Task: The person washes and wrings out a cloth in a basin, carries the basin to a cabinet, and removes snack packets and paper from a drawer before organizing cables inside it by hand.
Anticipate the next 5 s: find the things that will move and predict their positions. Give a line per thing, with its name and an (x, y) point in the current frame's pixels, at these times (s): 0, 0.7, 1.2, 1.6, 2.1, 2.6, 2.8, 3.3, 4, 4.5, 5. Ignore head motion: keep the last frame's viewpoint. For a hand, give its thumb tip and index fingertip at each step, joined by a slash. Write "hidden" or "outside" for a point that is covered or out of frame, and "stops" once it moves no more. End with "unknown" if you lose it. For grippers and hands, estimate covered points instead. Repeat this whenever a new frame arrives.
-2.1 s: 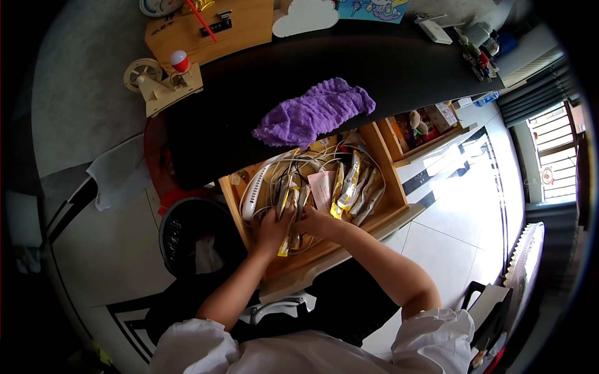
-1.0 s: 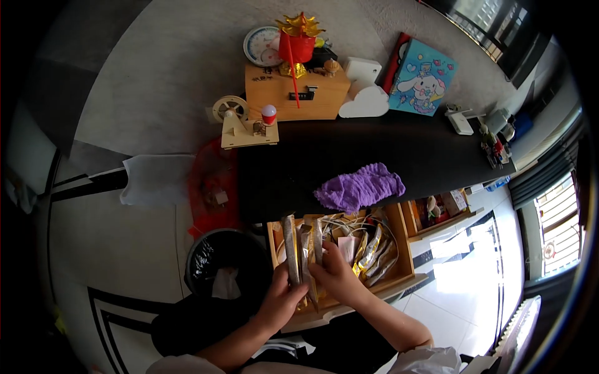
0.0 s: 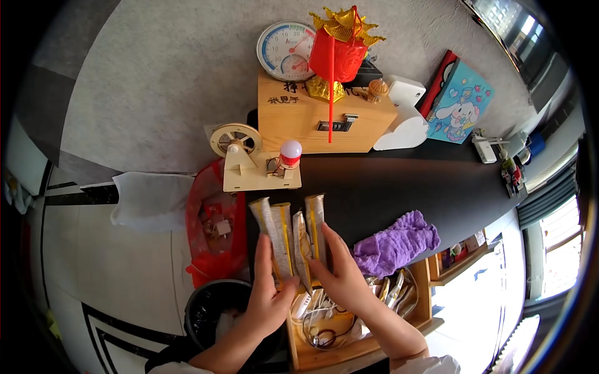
bunch of silver and yellow snack packets: (391, 292) (391, 292) (391, 292) (392, 293) (394, 297) (390, 296) (391, 297) (383, 311) (339, 282) (306, 222) (303, 224)
left hand: (293, 279)/(267, 238) (316, 309)/(315, 274) (377, 321)/(380, 309) (389, 310)/(380, 295) (389, 311)/(386, 296) (387, 311)/(382, 297) (394, 315)/(390, 300) (391, 336)/(386, 310) (348, 350)/(328, 302) (307, 270)/(286, 227) (316, 264)/(279, 225)
right hand: (313, 261)/(326, 224) (351, 290)/(348, 258) (406, 310)/(407, 299) (388, 313)/(389, 306) (396, 312)/(395, 306) (395, 306)/(389, 307) (399, 307)/(392, 306) (385, 337)/(383, 311) (368, 319)/(358, 293) (322, 243)/(333, 210) (322, 238)/(333, 209)

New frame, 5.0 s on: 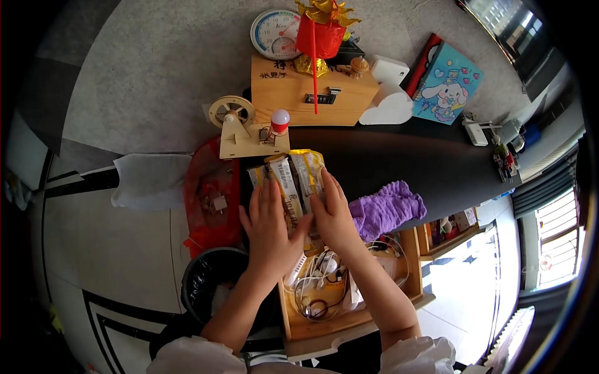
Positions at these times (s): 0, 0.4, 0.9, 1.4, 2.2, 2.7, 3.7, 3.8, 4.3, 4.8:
single silver and yellow snack packet: hidden hidden hidden hidden (389, 290) (387, 285) (356, 240) (338, 211) (298, 173) (297, 183)
left hand: (307, 220)/(272, 183) (301, 208)/(266, 176) (294, 208)/(278, 175) (312, 240)/(315, 209) (382, 289)/(380, 282) (385, 298)/(384, 294) (365, 311)/(369, 269) (348, 287)/(343, 242) (311, 225)/(295, 187) (305, 223)/(290, 191)
right hand: (312, 197)/(323, 172) (314, 201)/(324, 173) (308, 210)/(318, 177) (338, 231)/(334, 201) (390, 284)/(395, 279) (384, 285)/(383, 286) (359, 285)/(360, 252) (342, 258)/(349, 217) (308, 192)/(310, 170) (322, 202)/(312, 182)

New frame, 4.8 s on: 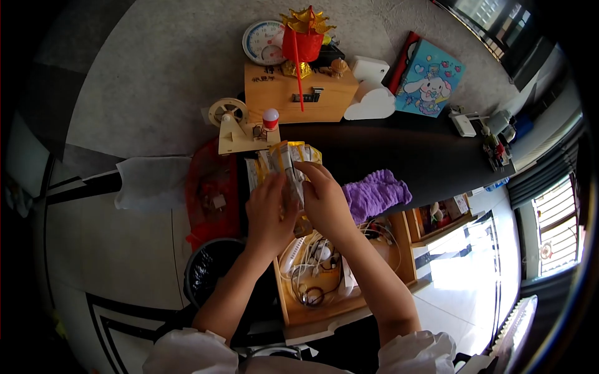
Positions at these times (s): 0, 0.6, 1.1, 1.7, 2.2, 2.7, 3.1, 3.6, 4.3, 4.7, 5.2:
pink and white paper bag: (350, 272) (350, 272) (367, 262) (367, 266) (355, 243) (311, 169) (311, 164) (314, 173) stops
bundle of white and black cables: (314, 265) (314, 265) (314, 265) (314, 265) (314, 265) (314, 265) (314, 265) (314, 265) (314, 265) (314, 265) (335, 248)
left hand: (295, 203)/(281, 175) (353, 275)/(356, 250) (359, 262)/(352, 256) (356, 282)/(360, 273) (346, 295)/(345, 264) (299, 208)/(303, 182) (298, 199)/(275, 161) (335, 253)/(347, 221) (306, 251)/(301, 228) (327, 253)/(326, 232) (330, 246)/(327, 227)
right hand: (308, 182)/(299, 165) (370, 259)/(362, 249) (352, 276)/(359, 263) (358, 290)/(365, 277) (343, 294)/(357, 257) (323, 210)/(309, 173) (306, 200)/(303, 171) (351, 255)/(345, 223) (340, 266)/(351, 246) (339, 260)/(351, 243) (342, 256)/(344, 241)

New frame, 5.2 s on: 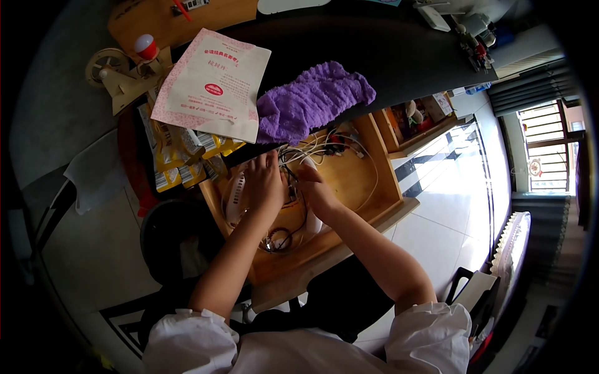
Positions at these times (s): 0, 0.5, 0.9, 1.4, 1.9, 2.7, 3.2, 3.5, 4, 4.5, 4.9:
bundle of white and black cables: (289, 173) (294, 172) (303, 174) (313, 180) (323, 218) (310, 256) (302, 265) (305, 283) (318, 274) (330, 295) (395, 362)
left hand: (280, 173)/(271, 149) (287, 178)/(285, 165) (297, 186)/(299, 177) (303, 204)/(307, 188) (299, 229)/(303, 200) (301, 265)/(294, 233) (297, 272)/(283, 244) (286, 280)/(282, 254) (291, 285)/(294, 257) (321, 293)/(329, 252) (369, 330)/(393, 267)
right hand: (297, 183)/(298, 163) (295, 178)/(293, 166) (306, 164)/(300, 167) (308, 173)/(300, 175) (313, 210)/(307, 207) (302, 265)/(297, 247) (308, 272)/(289, 249) (311, 283)/(299, 264) (353, 257)/(349, 242) (327, 279)/(296, 262) (409, 331)/(347, 326)

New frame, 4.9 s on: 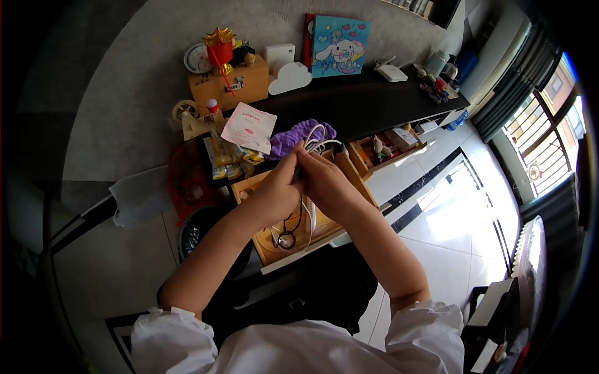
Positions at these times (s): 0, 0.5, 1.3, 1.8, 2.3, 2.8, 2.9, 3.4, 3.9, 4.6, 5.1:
bundle of white and black cables: (305, 163) (315, 141) (310, 175) (314, 189) (307, 208) (301, 209) (300, 209) (301, 207) (305, 192) (309, 177) (324, 136)
left hand: (305, 177)/(304, 145) (311, 167)/(313, 112) (281, 200)/(299, 179) (284, 198)/(285, 192) (290, 198)/(291, 201) (293, 198)/(291, 199) (293, 197)/(292, 198) (301, 189)/(303, 198) (309, 191)/(308, 190) (307, 185)/(309, 166) (322, 144)/(320, 115)
right hand: (302, 145)/(290, 160) (314, 124)/(302, 138) (304, 155)/(294, 155) (317, 166)/(306, 159) (317, 192)/(312, 188) (306, 195)/(305, 192) (304, 195)/(303, 192) (299, 198)/(297, 199) (298, 195)/(298, 191) (296, 192)/(305, 170) (312, 154)/(317, 126)

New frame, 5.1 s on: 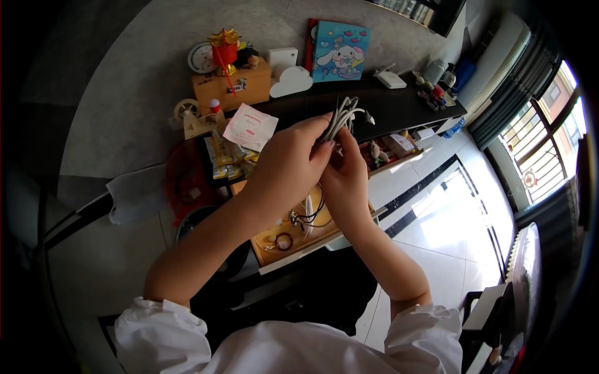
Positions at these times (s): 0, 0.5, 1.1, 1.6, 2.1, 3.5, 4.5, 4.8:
bundle of white and black cables: (330, 137) (317, 140) (312, 192) (284, 218) (286, 221) (289, 223) stops
left hand: (329, 144)/(328, 117) (313, 153)/(314, 128) (315, 194)/(313, 181) (289, 219)/(289, 216) (289, 227)/(293, 229) (287, 227)/(295, 232) stops
right hand: (319, 154)/(324, 127) (304, 159)/(315, 132) (314, 201)/(312, 183) (288, 232)/(288, 225) (285, 242)/(289, 239) (285, 236)/(289, 238) (290, 238)/(293, 243) (290, 235)/(296, 237)

